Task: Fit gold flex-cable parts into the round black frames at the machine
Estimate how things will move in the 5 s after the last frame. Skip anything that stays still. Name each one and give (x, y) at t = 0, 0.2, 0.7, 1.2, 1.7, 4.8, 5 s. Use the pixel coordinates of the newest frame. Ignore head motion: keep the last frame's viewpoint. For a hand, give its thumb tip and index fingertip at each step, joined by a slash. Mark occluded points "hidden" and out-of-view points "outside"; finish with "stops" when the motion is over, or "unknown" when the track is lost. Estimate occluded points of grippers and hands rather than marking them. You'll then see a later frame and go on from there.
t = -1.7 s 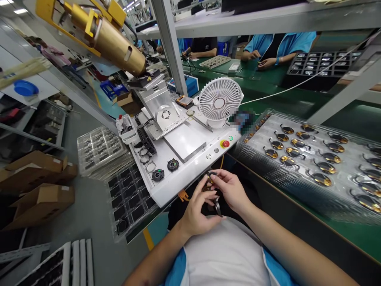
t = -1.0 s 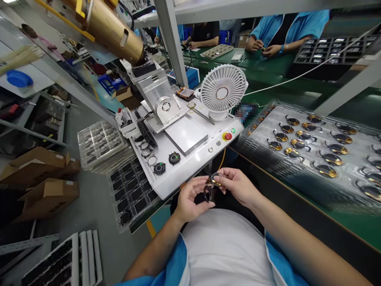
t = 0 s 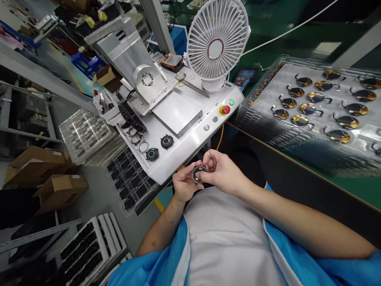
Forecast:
round black frame: (199, 174) (199, 174) (200, 173) (186, 167) (191, 169) hidden hidden
round gold flex-cable part: (199, 174) (199, 174) (200, 173) (186, 167) (191, 169) hidden hidden
round black frame: (129, 203) (129, 203) (129, 203) (129, 203) (129, 203) (113, 195) (99, 179)
left hand: (203, 187)/(192, 165) (203, 187)/(192, 164) (207, 184)/(194, 166) (189, 176)/(184, 159) (200, 176)/(182, 156) (117, 197)/(122, 201) (103, 183)/(111, 180)
right hand: (198, 175)/(205, 164) (195, 174)/(204, 163) (193, 173)/(208, 172) (189, 129)/(200, 132) (190, 158)/(201, 157) unknown

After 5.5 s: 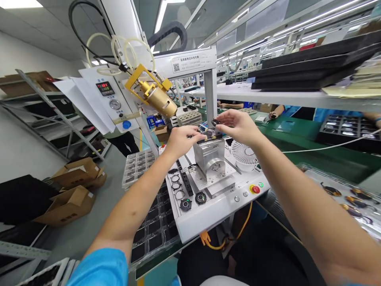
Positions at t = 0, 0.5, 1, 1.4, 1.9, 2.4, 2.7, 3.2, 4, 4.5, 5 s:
round black frame: (215, 124) (238, 168) (255, 202) (241, 242) (237, 246) (236, 254) (240, 255) (235, 255) (226, 257) (237, 260) (238, 269)
round gold flex-cable part: (334, 190) (334, 190) (334, 190) (334, 190) (316, 195) (298, 201) (287, 204) (244, 229) (223, 225) (237, 224) (238, 232)
round black frame: (199, 133) (205, 134) (210, 135) hidden hidden hidden hidden hidden hidden hidden hidden
left hand: (204, 136)/(203, 136) (218, 158)/(210, 133) (216, 202)/(215, 188) (238, 248)/(236, 228) (241, 250)/(237, 234) (241, 260)/(237, 244) (246, 268)/(241, 238) (236, 262)/(238, 229) (234, 271)/(220, 224) outside/(238, 238) outside/(238, 246)
right hand: (213, 128)/(216, 122) (263, 190)/(262, 180) (252, 204)/(257, 182) (243, 257)/(243, 220) unknown

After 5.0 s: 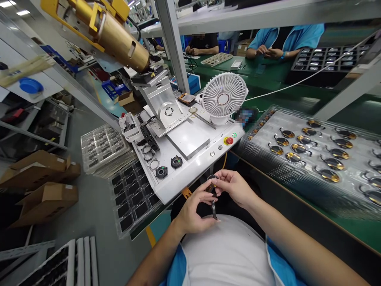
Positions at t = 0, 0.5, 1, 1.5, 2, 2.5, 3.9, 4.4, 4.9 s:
round black frame: (214, 211) (202, 196) (204, 197) (203, 196) (202, 193) (194, 189) (217, 192) outside outside
round gold flex-cable part: (212, 184) (204, 196) (205, 197) (204, 196) (203, 193) (194, 190) (220, 192) outside outside
left hand: (219, 224)/(212, 195) (205, 210)/(198, 187) (207, 211)/(197, 188) (206, 208)/(196, 186) (207, 202)/(197, 185) (200, 197)/(189, 177) (218, 201)/(208, 180) (232, 210)/(231, 204) (225, 207)/(224, 201)
right hand: (210, 180)/(215, 181) (200, 198)/(211, 192) (203, 198)/(211, 191) (198, 195)/(208, 189) (196, 194)/(208, 193) (203, 134)/(213, 138) (219, 191)/(223, 189) outside outside

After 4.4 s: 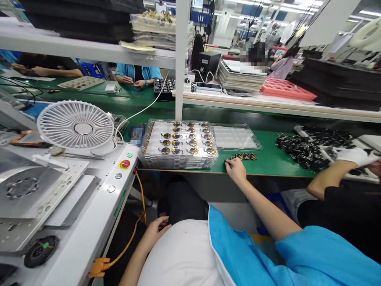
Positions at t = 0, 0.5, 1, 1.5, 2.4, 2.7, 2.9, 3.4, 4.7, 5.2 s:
round black frame: (229, 162) (235, 155) hidden hidden hidden hidden hidden hidden hidden hidden
round gold flex-cable part: (229, 162) (235, 155) hidden hidden hidden hidden hidden hidden hidden hidden
round black frame: hidden hidden hidden outside outside outside outside outside (92, 191) (141, 180)
left hand: (172, 224)/(171, 219) (166, 228)/(165, 222) (164, 235)/(163, 225) outside unknown
right hand: (227, 160)/(226, 161) (233, 156)/(236, 155) (245, 153)/(245, 160) unknown

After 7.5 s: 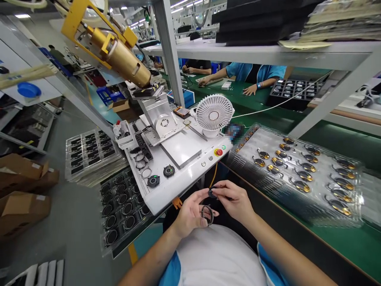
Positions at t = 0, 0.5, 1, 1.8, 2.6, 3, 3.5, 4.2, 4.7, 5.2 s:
round black frame: (207, 214) (196, 205) (207, 216) (208, 218) (199, 205) (199, 205) (201, 206) (184, 201) (197, 193) (204, 192)
round gold flex-cable part: (212, 192) (192, 192) (202, 189) (209, 190) (199, 205) (200, 205) (201, 207) (184, 201) (197, 193) (203, 192)
left hand: (206, 227)/(208, 191) (196, 210)/(198, 188) (213, 227)/(202, 190) (212, 232)/(207, 196) (202, 219)/(194, 194) (202, 219)/(194, 195) (204, 218)/(197, 198) (185, 208)/(178, 189) (202, 202)/(191, 181) (208, 200)/(201, 180)
right hand: (217, 191)/(211, 192) (198, 150)/(204, 152) (203, 189)/(200, 187) (208, 189)/(211, 192) (198, 204)/(207, 198) (197, 204)/(206, 196) (196, 203)/(206, 206) (199, 145)/(204, 148) (204, 185)/(207, 191) (207, 190)/(210, 195)

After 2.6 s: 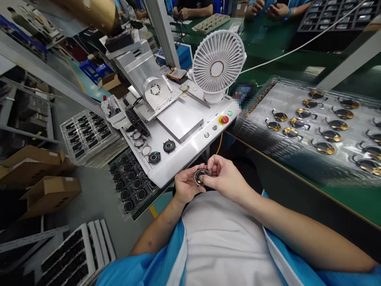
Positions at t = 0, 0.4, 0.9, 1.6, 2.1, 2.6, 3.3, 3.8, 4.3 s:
round black frame: (202, 177) (202, 178) (204, 178) (187, 174) (200, 165) (207, 164) (264, 154) outside hidden
round gold flex-cable part: (202, 177) (203, 178) (204, 178) (187, 174) (200, 165) (207, 164) (264, 154) outside hidden
left hand: (205, 190)/(196, 167) (206, 190)/(196, 168) (209, 188)/(200, 170) (188, 181)/(179, 164) (205, 174)/(192, 155) (211, 171)/(203, 152) (231, 187)/(230, 168) (226, 192)/(225, 189) (205, 198)/(204, 198)
right hand: (200, 177)/(210, 170) (200, 177)/(209, 169) (198, 176)/(210, 178) (199, 114)/(204, 116) (206, 158)/(210, 163) (210, 162)/(213, 167) (271, 153)/(270, 159) outside (238, 176)/(234, 173)

